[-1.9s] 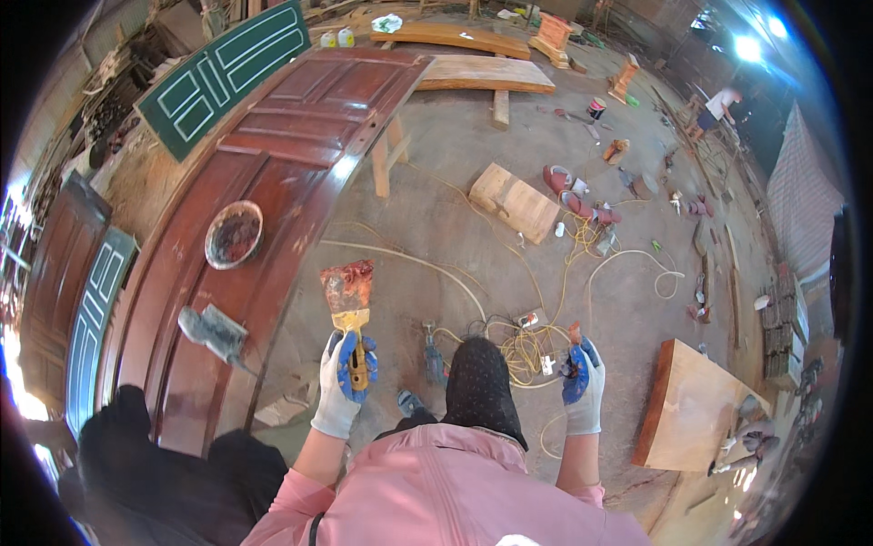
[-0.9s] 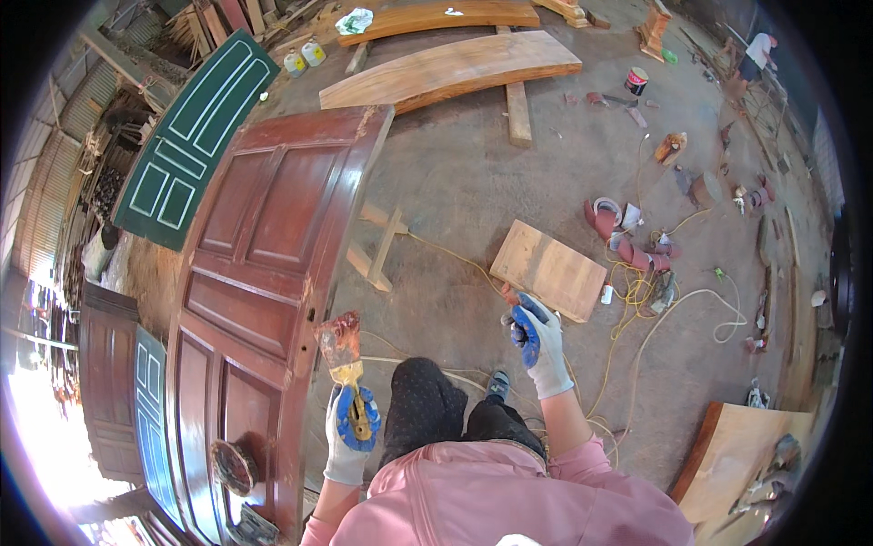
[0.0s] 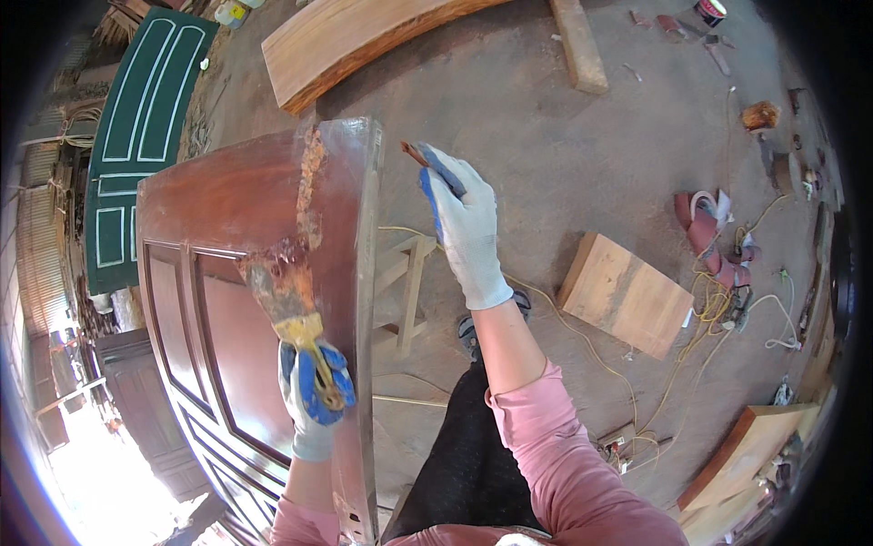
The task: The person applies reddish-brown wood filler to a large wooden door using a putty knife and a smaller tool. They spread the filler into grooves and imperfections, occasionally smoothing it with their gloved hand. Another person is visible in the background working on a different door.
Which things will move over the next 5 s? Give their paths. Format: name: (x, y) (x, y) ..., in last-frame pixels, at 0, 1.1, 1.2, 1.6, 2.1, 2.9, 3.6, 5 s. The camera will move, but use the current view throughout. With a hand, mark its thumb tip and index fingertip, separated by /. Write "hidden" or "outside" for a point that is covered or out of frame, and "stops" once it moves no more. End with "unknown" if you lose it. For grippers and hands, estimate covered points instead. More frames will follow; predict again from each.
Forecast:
wide putty knife with yellow handle: (296, 321) (291, 354) (291, 349) (289, 345) (293, 346) (382, 368) (358, 506) (303, 273)
small narrow filler spatula: (417, 156) (376, 204) (376, 212) (398, 171) (393, 237) (477, 314) (403, 316) (368, 155)
left hand: (298, 350)/(302, 335) (294, 383)/(294, 363) (293, 381)/(299, 361) (293, 377)/(299, 358) (299, 376)/(298, 357) (391, 405)/(403, 390) (373, 528)/(377, 514) (311, 291)/(324, 273)
right hand: (431, 175)/(427, 151) (390, 249)/(385, 211) (392, 256)/(385, 217) (414, 208)/(413, 172) (419, 269)/(407, 234) (514, 339)/(484, 309) (437, 342)/(418, 307) (393, 147)/(369, 142)

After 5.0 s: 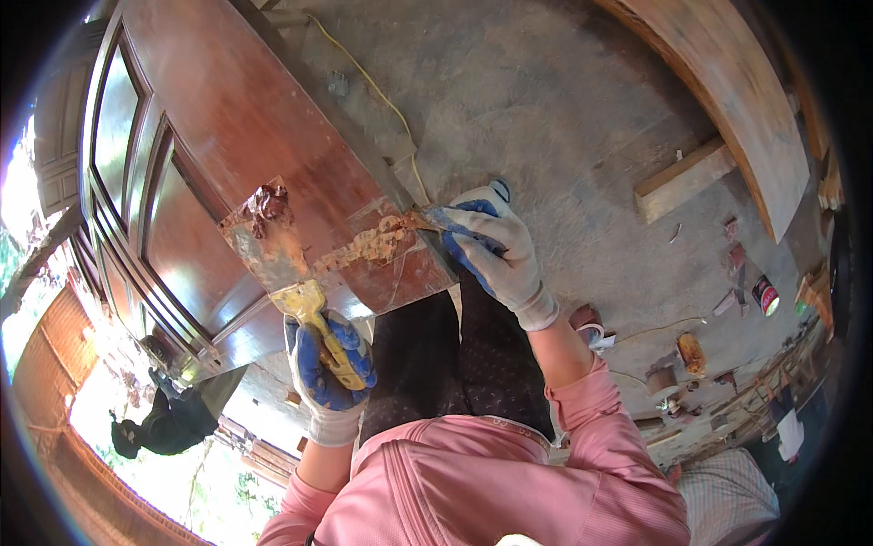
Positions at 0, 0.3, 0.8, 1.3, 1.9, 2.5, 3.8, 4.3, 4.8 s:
small narrow filler spatula: (427, 224) (424, 231) (438, 223) (428, 231) (436, 241) (427, 234) (413, 233) (422, 231) (425, 230)
left hand: (297, 328)/(311, 301) (297, 336)/(312, 304) (300, 336)/(317, 303) (297, 336)/(316, 307) (299, 335)/(319, 303) (301, 333)/(319, 297) (296, 322)/(320, 288) stops
right hand: (452, 243)/(441, 216) (454, 254)/(449, 237) (468, 257)/(462, 235) (455, 269)/(445, 236) (458, 274)/(454, 237) (448, 269)/(442, 233) (449, 265)/(435, 240) (461, 263)/(448, 237) (463, 265)/(444, 228)

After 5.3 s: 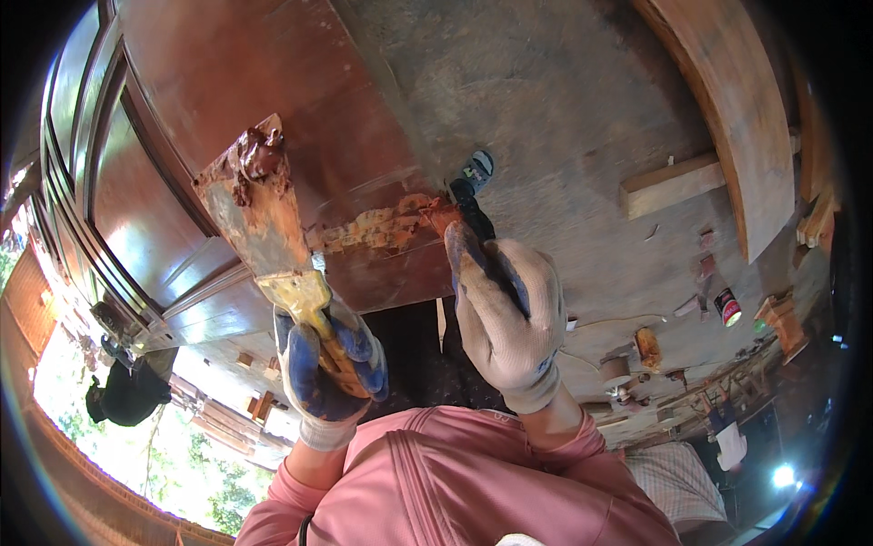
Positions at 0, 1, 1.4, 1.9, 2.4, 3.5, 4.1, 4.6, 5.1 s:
wide putty knife with yellow handle: (286, 272) (283, 284) (296, 285) (291, 281) (296, 275) (325, 288) (320, 280) (306, 271) (304, 269)
small narrow filler spatula: (446, 221) (460, 226) (456, 238) (489, 222) (479, 212) (491, 214) (474, 212) (489, 226) (477, 218)
left hand: (282, 329)/(315, 288) (278, 334)/(306, 296) (294, 338)/(313, 301) (288, 335)/(313, 292) (293, 332)/(318, 294) (329, 340)/(340, 306) (321, 331)/(336, 298) (311, 320)/(324, 290) (306, 318)/(319, 286)
right hand: (464, 283)/(451, 248) (472, 287)/(467, 255) (486, 288)/(474, 248) (500, 261)/(498, 222) (490, 271)/(484, 241) (508, 270)/(490, 248) (504, 265)/(485, 241) (505, 258)/(504, 217) (490, 263)/(492, 223)

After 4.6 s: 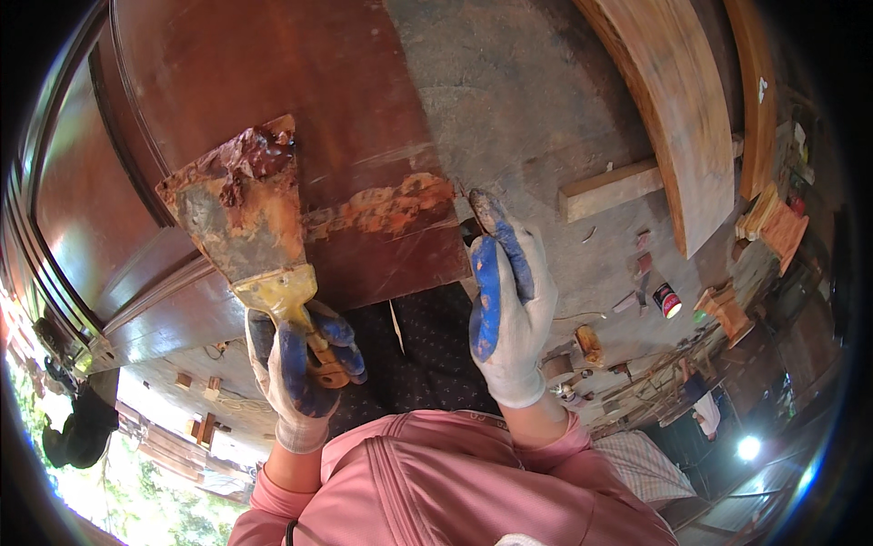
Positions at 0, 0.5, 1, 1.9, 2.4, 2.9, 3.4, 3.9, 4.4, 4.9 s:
small narrow filler spatula: (468, 218) (459, 210) (452, 213) (478, 207) (469, 202) (462, 205) (473, 207) (457, 217) (446, 215) (474, 207)
right hand: (484, 249)/(483, 210) (473, 254)/(474, 214) (465, 257)/(472, 209) (503, 244)/(501, 222) (493, 251)/(482, 232) (488, 253)/(475, 235) (496, 251)/(501, 208) (468, 256)/(468, 212) (464, 265)/(465, 222) (472, 257)/(481, 210)

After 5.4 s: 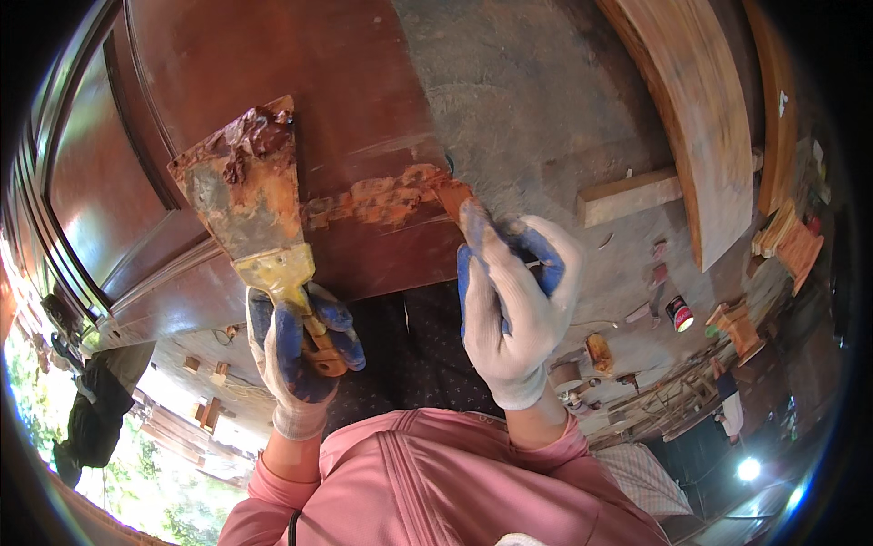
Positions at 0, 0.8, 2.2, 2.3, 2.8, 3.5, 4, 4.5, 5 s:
wide putty knife with yellow handle: (269, 250) (321, 278) (263, 257) (262, 257) (258, 257) (255, 258) (261, 266) (341, 290) (261, 260)
small narrow filler spatula: (458, 202) (366, 213) (459, 198) (456, 205) (475, 205) (469, 212) (464, 223) (400, 247) (498, 204)
left hand: (268, 306)/(290, 280) (323, 329)/(332, 300) (265, 306)/(277, 286) (263, 306)/(276, 285) (261, 306)/(276, 286) (259, 307)/(272, 286) (264, 316)/(277, 294) (319, 342)/(343, 311) (253, 316)/(270, 284)
right hand: (474, 261)/(474, 223) (396, 278)/(377, 228) (471, 262)/(467, 228) (462, 269)/(462, 233) (488, 269)/(488, 237) (478, 272)/(478, 240) (479, 292)/(478, 254) (432, 306)/(406, 286) (506, 250)/(507, 212)

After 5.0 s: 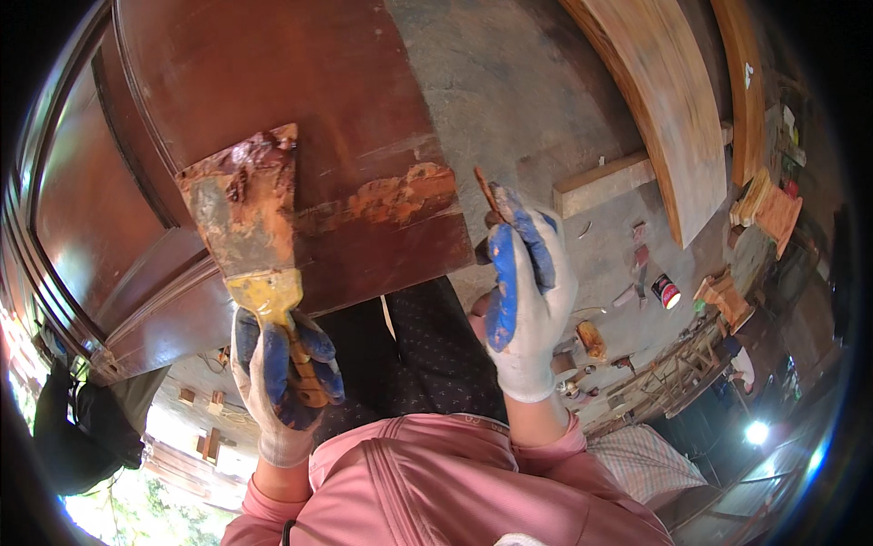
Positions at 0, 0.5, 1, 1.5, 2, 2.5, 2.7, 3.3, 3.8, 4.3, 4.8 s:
wide putty knife with yellow handle: (262, 272) (239, 262) (221, 265) (221, 268) (218, 273) (229, 270) (227, 270) (221, 269) (217, 279) (232, 288) (328, 295)
small narrow filler spatula: (490, 197) (460, 209) (469, 192) (481, 178) (509, 164) (467, 210) (466, 210) (485, 205) (491, 233) (473, 211) (382, 262)
left hand: (259, 328)/(273, 296) (246, 334)/(260, 290) (229, 331)/(246, 297) (228, 330)/(245, 296) (227, 335)/(244, 305) (237, 330)/(250, 299) (236, 328)/(249, 297) (228, 334)/(241, 301) (229, 342)/(241, 312) (240, 347)/(254, 316) (330, 346)/(336, 319)
right hand: (501, 239)/(498, 204) (471, 246)/(472, 206) (501, 242)/(493, 211) (520, 229)/(503, 203) (538, 213)/(531, 175) (473, 247)/(479, 200) (477, 255)/(485, 200) (499, 269)/(492, 229) (498, 282)/(487, 255) (489, 272)/(474, 249) (428, 312)/(399, 261)

